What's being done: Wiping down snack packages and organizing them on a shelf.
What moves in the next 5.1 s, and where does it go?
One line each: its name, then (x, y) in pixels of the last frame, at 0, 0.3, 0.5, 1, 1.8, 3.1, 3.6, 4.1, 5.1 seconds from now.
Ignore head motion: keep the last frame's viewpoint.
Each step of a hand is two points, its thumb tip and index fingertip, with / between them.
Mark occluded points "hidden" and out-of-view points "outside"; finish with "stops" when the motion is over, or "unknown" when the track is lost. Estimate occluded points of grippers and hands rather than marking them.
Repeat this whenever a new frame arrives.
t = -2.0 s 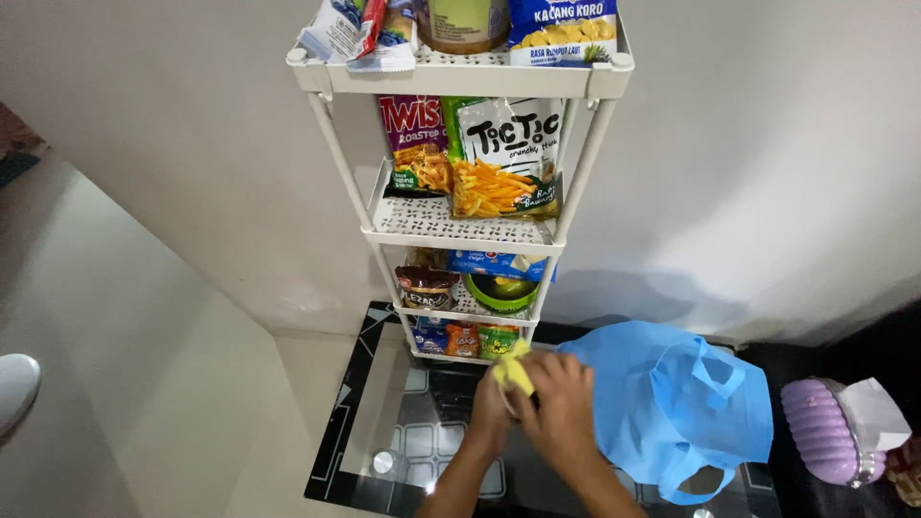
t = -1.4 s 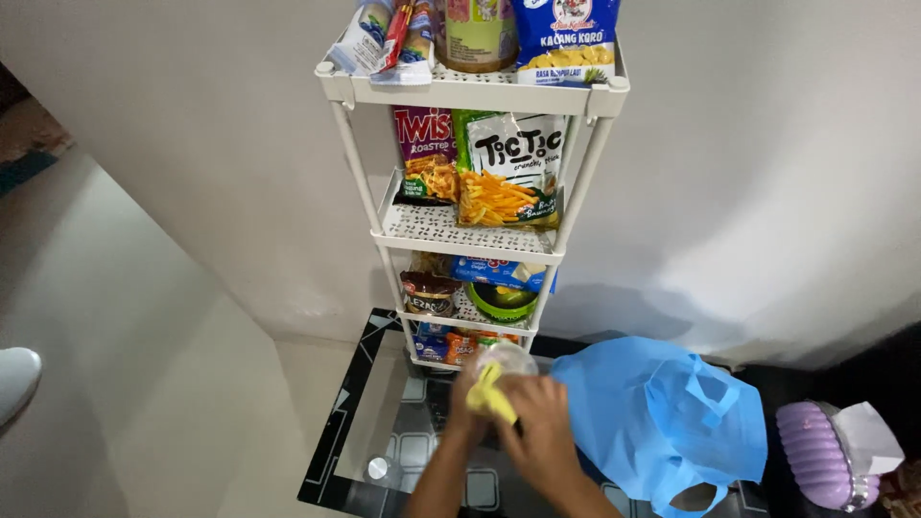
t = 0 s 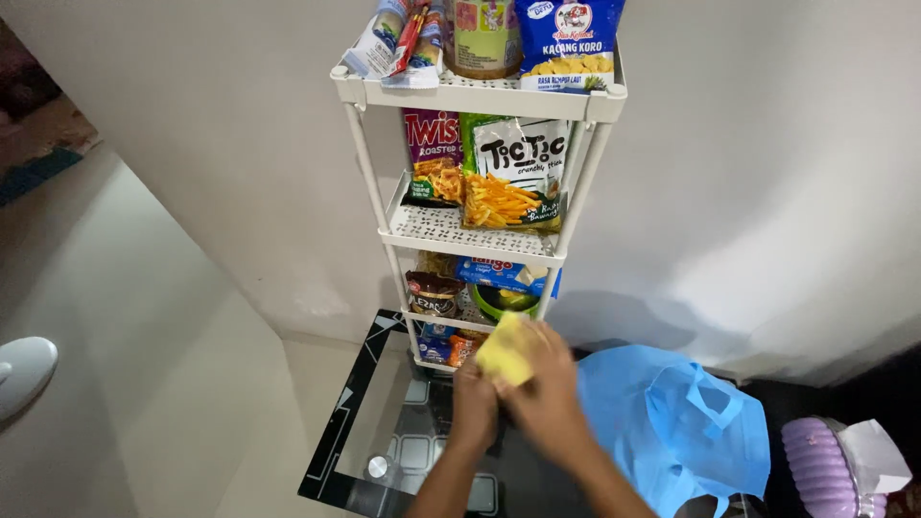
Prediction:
yellow and black cloth: (507, 350) (531, 324) (559, 350) (539, 382) (515, 326) (486, 296) (492, 310) (535, 433) (501, 427)
small clear plastic tub: hidden (517, 354) (539, 354) (509, 359) (495, 293) (398, 322) (400, 314) (464, 307) (485, 268)
blue Tango wafer pack: (507, 273) (507, 273) (507, 273) (507, 273) (507, 273) hidden (488, 276) (504, 373) (450, 376)
left hand: (505, 374)/(510, 352) (514, 367)/(520, 355) (517, 368)/(522, 352) (513, 396)/(518, 372) (498, 308)/(487, 307) (395, 345)/(394, 337) (400, 334)/(398, 326) (468, 323)/(468, 319) (420, 343)/(475, 355)
right hand: (498, 373)/(522, 324) (535, 324)/(539, 326) (549, 316)/(516, 330) (529, 363)/(522, 362) (507, 326)/(508, 296) (523, 266)/(525, 267) (515, 281)/(505, 281) (541, 386)/(527, 387) (511, 393)/(520, 381)

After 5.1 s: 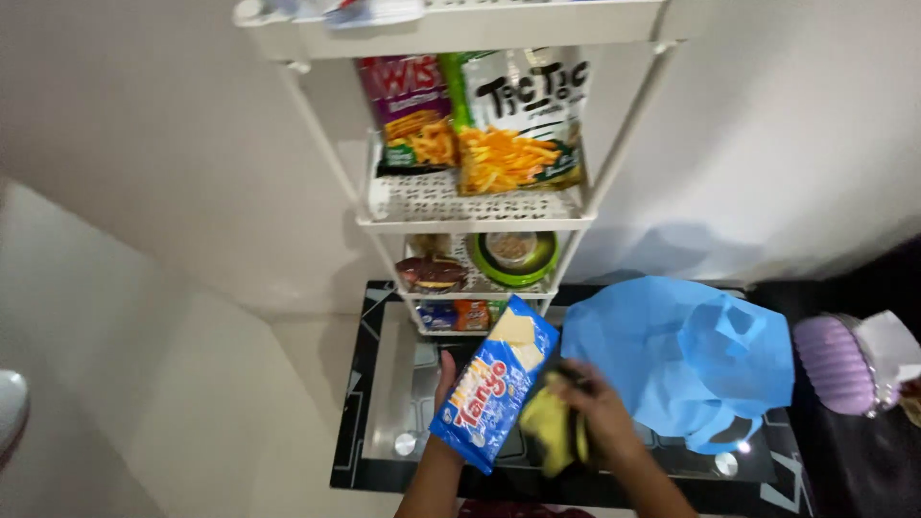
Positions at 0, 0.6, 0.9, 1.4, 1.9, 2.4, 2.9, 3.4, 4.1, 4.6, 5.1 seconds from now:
yellow and black cloth: (554, 422) (484, 337) (455, 388) (525, 304) (513, 149) (525, 150) (525, 209) (546, 198) (446, 299) (494, 336) (460, 363)
blue Tango wafer pack: (494, 383) (483, 411) (495, 333) (488, 358) (473, 180) (481, 192) (482, 195) (491, 193) (498, 189) stops
dark brown Lezaat chip bag: (430, 272) (430, 272) (430, 272) (430, 272) (430, 272) (430, 272) (430, 272) (430, 272) (424, 270) (439, 334) (487, 379)
left hand: (446, 346)/(511, 347) (477, 376)/(493, 356) (453, 356)/(496, 354) (397, 306)/(483, 322) (396, 226)/(371, 203) (444, 202)/(442, 163) (435, 193)/(423, 157) (445, 205)/(428, 160) (418, 334)/(401, 307) (436, 352)/(399, 289) (475, 359)/(468, 331)
right hand: (561, 384)/(563, 364) (489, 365)/(484, 322) (445, 445)/(444, 375) (523, 347)/(525, 308) (513, 177)/(526, 133) (520, 175)/(533, 131) (525, 222)/(538, 170) (563, 217)/(563, 164) (456, 301)/(447, 258) (494, 328)/(485, 306) (473, 384)/(477, 348)

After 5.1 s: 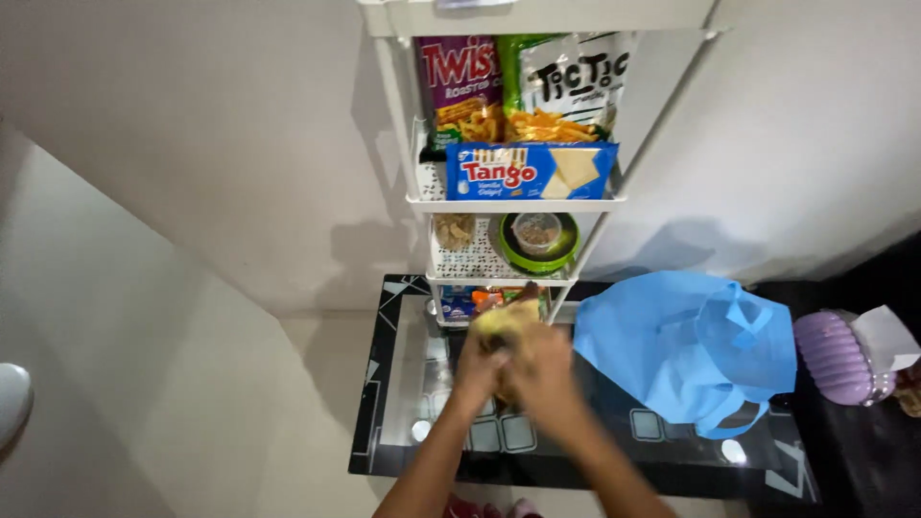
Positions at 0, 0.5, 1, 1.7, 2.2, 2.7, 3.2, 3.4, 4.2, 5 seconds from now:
yellow and black cloth: (501, 328) (543, 341) (612, 318) (534, 328) (579, 365) (539, 369) (553, 326) (539, 308) (534, 335) (529, 363)
dark brown Lezaat chip bag: (515, 353) (536, 391) (544, 367) (507, 341) (533, 351) (518, 325) (519, 334) (550, 377) (521, 356) (508, 358)
left hand: (506, 332)/(496, 308) (548, 358)/(537, 328) (542, 346)/(527, 317) (495, 331)/(501, 317) (514, 324)/(512, 307) (506, 311)/(506, 295) (528, 333)/(515, 306) (532, 339)/(529, 314) (498, 330)/(494, 309) (473, 315)/(484, 307)
right hand: (513, 347)/(517, 314) (541, 356)/(544, 333) (601, 307)/(606, 296) (547, 349)/(541, 324) (563, 343)/(550, 343) (521, 403)/(544, 344) (536, 341)/(543, 304) (544, 314)/(541, 290) (528, 319)/(519, 299) (520, 410)/(532, 325)

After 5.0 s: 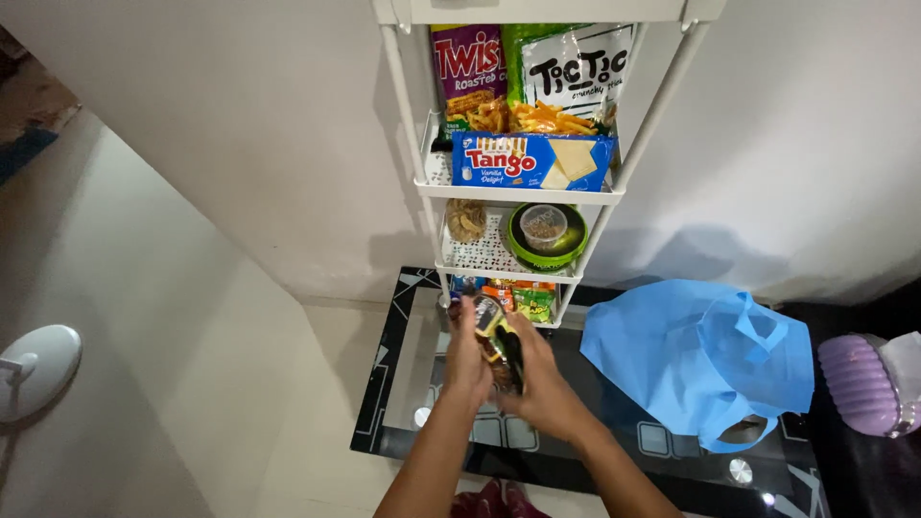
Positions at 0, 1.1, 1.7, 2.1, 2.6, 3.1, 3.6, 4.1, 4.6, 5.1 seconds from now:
yellow and black cloth: (508, 350) (524, 324) (547, 308) (519, 330) (524, 295) (519, 299) (553, 332) (541, 322) (536, 307) (548, 303)
dark brown Lezaat chip bag: (491, 345) (520, 382) (532, 368) (489, 342) (506, 354) (503, 352) (483, 331) (483, 324) (513, 354) (528, 357)
left hand: (461, 302)/(475, 298) (524, 349)/(517, 323) (539, 360)/(515, 322) (486, 325)/(488, 316) (487, 326)/(486, 312) (484, 330)/(478, 314) (450, 328)/(454, 319) (449, 323)/(481, 316) (508, 333)/(501, 300) (519, 338)/(512, 308)
right hand: (497, 394)/(514, 314) (514, 338)/(506, 313) (557, 316)/(553, 298) (501, 359)/(507, 319) (512, 332)/(509, 302) (515, 327)/(513, 296) (557, 327)/(557, 304) (540, 348)/(532, 325) (524, 329)/(522, 306) (543, 310)/(545, 296)

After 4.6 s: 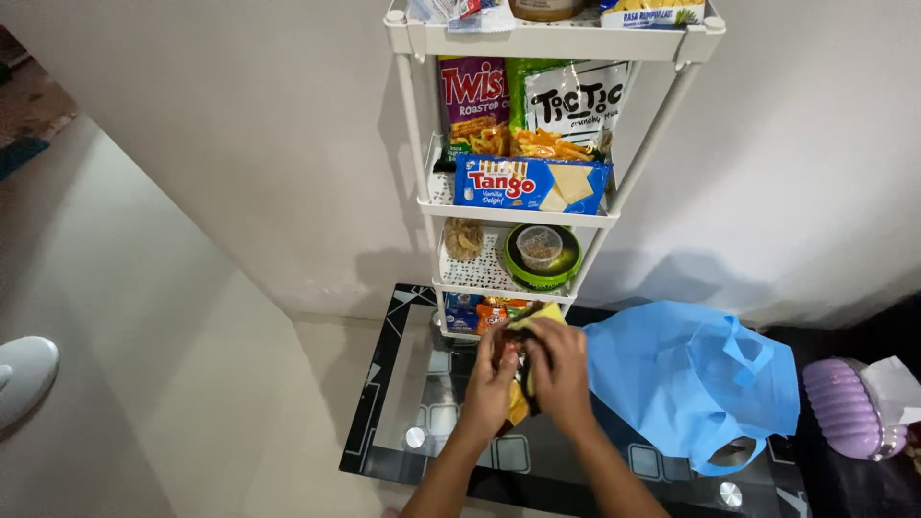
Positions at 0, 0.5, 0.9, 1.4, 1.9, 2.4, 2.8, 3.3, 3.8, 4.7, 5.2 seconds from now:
yellow and black cloth: (538, 328) (550, 324) (551, 323) (512, 335) (582, 330) (514, 316) (560, 316) (546, 329) (529, 291) (501, 343) (517, 319)
dark brown Lezaat chip bag: (514, 374) (529, 377) (526, 377) (515, 395) (503, 358) (510, 367) (517, 361) (508, 324) (517, 349) (481, 313) (485, 324)
left hand: (509, 353)/(502, 320) (520, 358)/(513, 328) (517, 358)/(512, 330) (514, 361)/(526, 347) (480, 338)/(477, 326) (504, 344)/(498, 321) (486, 337)/(491, 331) (517, 335)/(489, 295) (502, 331)/(499, 314) (456, 325)/(483, 325) (457, 318)/(473, 307)
right hand: (526, 349)/(525, 327) (544, 331)/(546, 317) (544, 332)/(544, 316) (501, 350)/(502, 317) (590, 311)/(579, 313) (505, 328)/(513, 296) (556, 311)/(533, 322) (523, 343)/(540, 323) (520, 297)/(519, 293) (482, 373)/(492, 329) (510, 337)/(518, 325)

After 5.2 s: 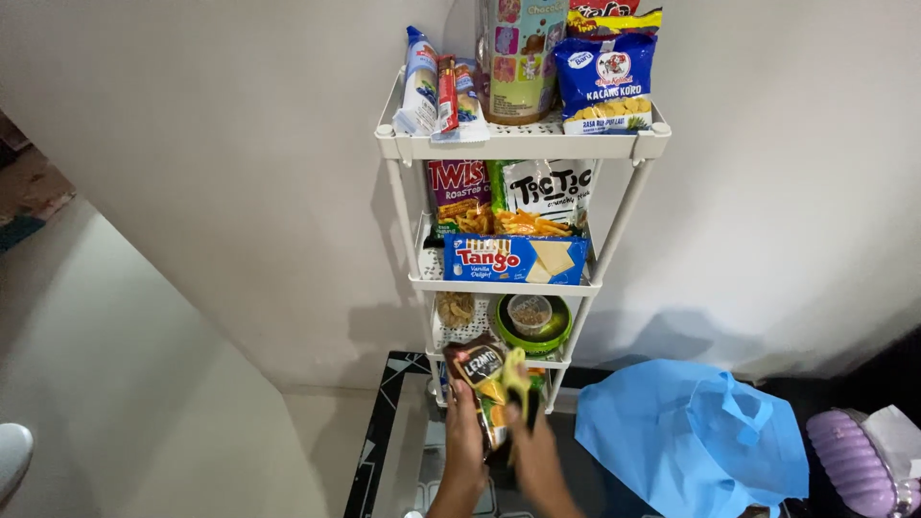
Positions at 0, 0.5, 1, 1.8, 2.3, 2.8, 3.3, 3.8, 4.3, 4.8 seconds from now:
yellow and black cloth: (518, 384) (533, 356) (549, 363) (504, 399) (507, 398) (551, 366) (536, 361) (538, 369) (537, 391) (558, 371)
dark brown Lezaat chip bag: (486, 391) (509, 404) (505, 382) (515, 401) (523, 391) (506, 411) (514, 418) (515, 433) (519, 435) (523, 439)
left hand: (458, 387)/(473, 373) (484, 390)/(489, 376) (530, 411)/(499, 360) (484, 384)/(501, 379) (485, 386)/(510, 390) (477, 384)/(494, 378) (501, 394)/(519, 389) (502, 394)/(520, 389) (495, 390)/(513, 378) (500, 395)/(524, 400)
right hand: (512, 404)/(519, 389) (530, 367)/(518, 369) (517, 378)/(540, 341) (524, 419)/(528, 380) (512, 422)/(509, 389) (539, 388)/(551, 362) (521, 364)/(540, 329) (518, 373)/(527, 352) (499, 411)/(505, 371) (548, 361)/(555, 378)

